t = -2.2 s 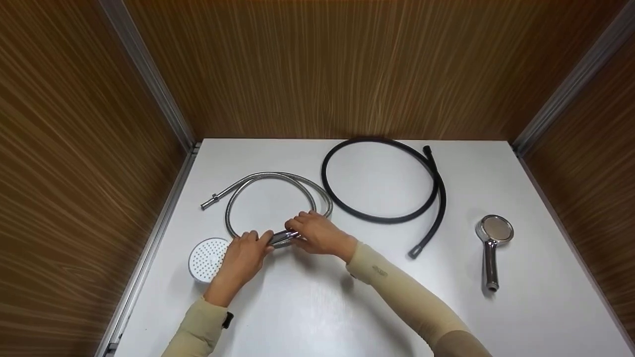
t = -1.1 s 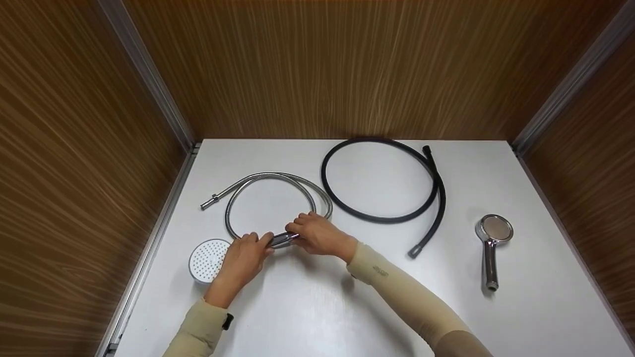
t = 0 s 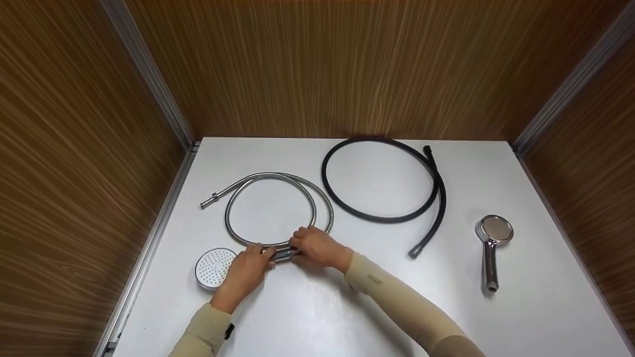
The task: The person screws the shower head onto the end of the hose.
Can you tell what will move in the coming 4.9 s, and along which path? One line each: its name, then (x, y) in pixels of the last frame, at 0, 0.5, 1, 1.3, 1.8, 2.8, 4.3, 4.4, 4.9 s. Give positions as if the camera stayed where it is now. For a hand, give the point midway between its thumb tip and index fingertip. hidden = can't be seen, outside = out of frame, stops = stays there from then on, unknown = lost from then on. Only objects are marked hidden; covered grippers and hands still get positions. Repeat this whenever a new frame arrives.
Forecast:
left hand: (280, 255) (279, 256) (279, 254) (282, 251) (287, 248) (311, 238) (379, 241) (385, 242) (407, 250)
right hand: (298, 251) (297, 252) (297, 250) (302, 247) (312, 238) (346, 219) (414, 218) (420, 217) (444, 225)

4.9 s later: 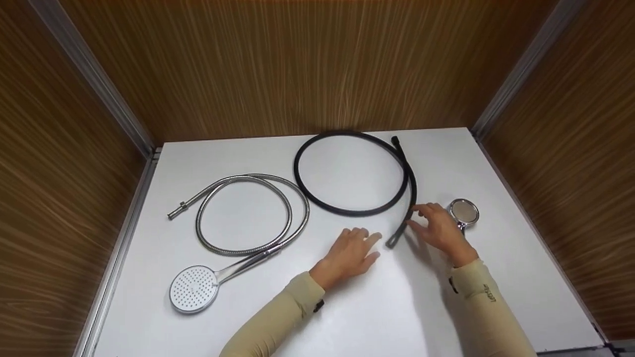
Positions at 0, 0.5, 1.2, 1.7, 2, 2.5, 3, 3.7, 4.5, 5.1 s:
small chrome shower head: (461, 222) (461, 222) (461, 222) (458, 226) (457, 227) (457, 227) (457, 229) (455, 227) (452, 228) (447, 229)
left hand: (383, 241) (389, 244) (396, 250) (400, 251) (401, 252) (401, 254) (399, 245) (397, 244) (394, 244) (399, 241)
right hand: (416, 214) (437, 219) (453, 227) (457, 238) (459, 237) (462, 238) (463, 237) (463, 237) (458, 242) (453, 234)

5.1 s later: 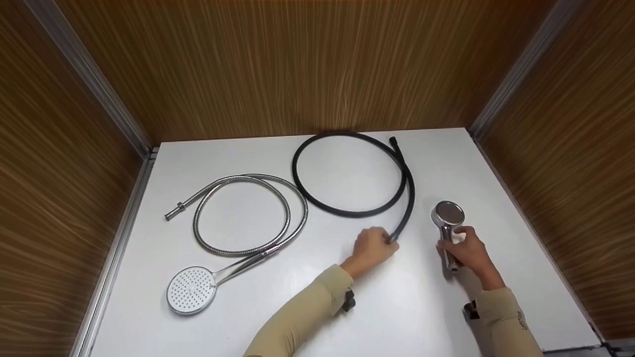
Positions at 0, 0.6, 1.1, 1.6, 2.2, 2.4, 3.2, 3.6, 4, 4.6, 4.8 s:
small chrome shower head: (446, 229) (444, 228) (443, 235) (426, 242) (414, 237) (414, 236) (397, 284) (380, 292) (377, 289) (376, 284) (375, 282)
left hand: (397, 241) (396, 239) (400, 235) (400, 232) (399, 226) (398, 223) (395, 216) (395, 215) (403, 219) stops
right hand: (451, 235) (437, 235) (430, 240) (425, 240) (417, 241) (416, 242) (391, 250) (380, 260) (379, 256) stops

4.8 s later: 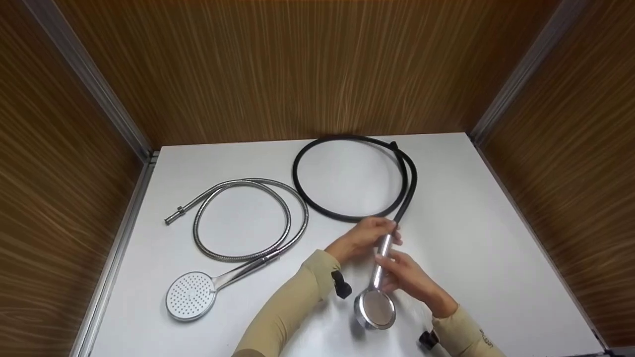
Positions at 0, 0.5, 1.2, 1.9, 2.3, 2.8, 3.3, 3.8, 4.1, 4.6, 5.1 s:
small chrome shower head: (375, 289) (376, 285) (374, 281) (375, 277) (375, 278) (374, 278) (375, 274) (377, 274) stops
left hand: (402, 225) (401, 229) (402, 241) (403, 239) (405, 241) (399, 241) (402, 239) (403, 238) (402, 236) (404, 238) (406, 240)

